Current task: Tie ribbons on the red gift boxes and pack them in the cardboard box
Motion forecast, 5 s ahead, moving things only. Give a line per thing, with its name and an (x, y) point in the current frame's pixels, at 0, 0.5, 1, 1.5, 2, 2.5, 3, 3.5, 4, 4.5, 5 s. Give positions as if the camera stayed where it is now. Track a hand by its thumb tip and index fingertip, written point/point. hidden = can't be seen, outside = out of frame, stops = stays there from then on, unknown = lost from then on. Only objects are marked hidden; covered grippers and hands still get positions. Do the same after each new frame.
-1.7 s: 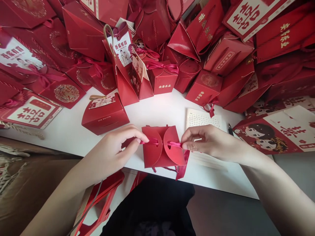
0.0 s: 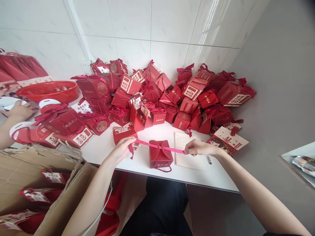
left hand: (137, 139)/(137, 142) (132, 133)/(133, 135) (129, 125)/(129, 132) (139, 102)/(149, 112) (161, 118)/(161, 117) (174, 119)/(171, 123) (163, 112)/(163, 116) (167, 116)/(165, 122) (168, 122)/(168, 128) (164, 122)/(168, 123) (144, 131)/(143, 133)
right hand: (184, 154)/(187, 156) (195, 146)/(195, 144) (200, 132)/(200, 130) (194, 118)/(184, 120) (175, 114)/(169, 114) (170, 108)/(166, 101) (169, 122)/(166, 123) (161, 131)/(164, 126) (167, 126)/(162, 126) (178, 122)/(174, 116) (199, 135)/(201, 133)

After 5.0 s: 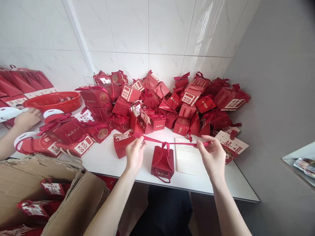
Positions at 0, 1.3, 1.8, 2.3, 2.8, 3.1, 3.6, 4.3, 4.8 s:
red gift box with crimson ribbon: (163, 163) (163, 163) (163, 163) (163, 163) (162, 165) (162, 164) (161, 167) (162, 168) (162, 169)
left hand: (144, 138)/(143, 140) (152, 158)/(145, 165) (148, 160)/(141, 167) (151, 158)/(149, 162) (150, 156)/(153, 160) (152, 158)/(155, 159) (162, 151)/(165, 154) (161, 160)/(161, 161) (162, 155)/(163, 163)
right hand: (198, 140)/(200, 138) (176, 160)/(178, 168) (179, 161)/(183, 169) (175, 156)/(174, 160) (165, 156)/(162, 155) (165, 155)/(164, 154) (163, 157)/(165, 155) (164, 157)/(165, 158) (166, 155)/(165, 157)

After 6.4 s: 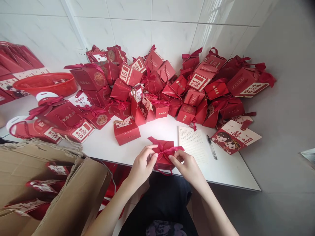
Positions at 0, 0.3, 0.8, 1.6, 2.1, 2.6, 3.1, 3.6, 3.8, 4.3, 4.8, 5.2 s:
left hand: (155, 154)/(154, 159) (154, 150)/(152, 157) (152, 150)/(150, 153) (164, 152)/(164, 154) (165, 152)/(166, 153) (164, 152)/(164, 154) (164, 152)/(164, 155) (163, 152)/(161, 149) (160, 154)/(154, 157) (158, 151)/(152, 159) stops
right hand: (169, 155)/(175, 163) (173, 152)/(178, 160) (184, 139)/(186, 147) (153, 140)/(155, 142) (177, 135)/(178, 142) (171, 133)/(174, 139) (165, 131)/(168, 135) (178, 135)/(179, 139) (176, 155)/(180, 160) (174, 150)/(178, 159) (177, 149)/(182, 158) (178, 155)/(178, 158)

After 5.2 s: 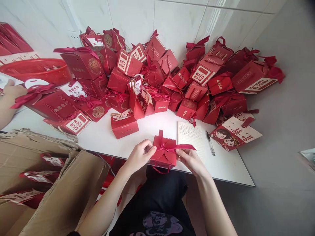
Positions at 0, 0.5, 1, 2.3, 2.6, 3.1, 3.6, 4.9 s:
red gift box with crimson ribbon: (164, 152) (167, 153) (149, 150) (145, 150) (145, 152) (146, 154) stops
left hand: (155, 147)/(149, 152) (172, 149)/(161, 138) (141, 139)/(150, 132) (138, 142)/(137, 143) (141, 145)/(141, 142) (141, 141)/(142, 142) (139, 146)/(140, 147) (135, 142)/(133, 151)
right hand: (177, 150)/(177, 153) (176, 135)/(177, 138) (162, 154)/(163, 159) (144, 151)/(146, 140) (148, 153)/(147, 140) (147, 155)/(145, 141) (147, 154)/(146, 141) (146, 162)/(151, 142)

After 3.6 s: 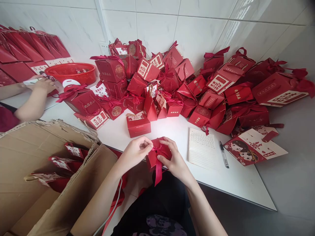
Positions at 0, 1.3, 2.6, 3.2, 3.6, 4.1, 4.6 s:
left hand: (153, 145)/(153, 146) (149, 141)/(146, 150) (169, 151)/(169, 151) (166, 149)/(167, 151) (164, 148)/(164, 151) (169, 156)/(170, 155) (151, 140)/(144, 150)
right hand: (159, 155)/(159, 142) (158, 162)/(165, 144) (171, 145)/(172, 152) (173, 140)/(173, 151) (171, 146)/(171, 151) (173, 143)/(173, 148) (170, 144)/(174, 154)

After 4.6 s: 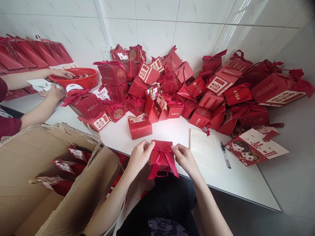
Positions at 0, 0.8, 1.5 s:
red gift box with crimson ribbon: (162, 156) (163, 156) (169, 148)
left hand: (153, 141)/(146, 152) (150, 146)/(148, 155) (164, 152)/(167, 152)
right hand: (171, 145)/(176, 154) (177, 146)/(179, 157) (166, 163)/(185, 136)

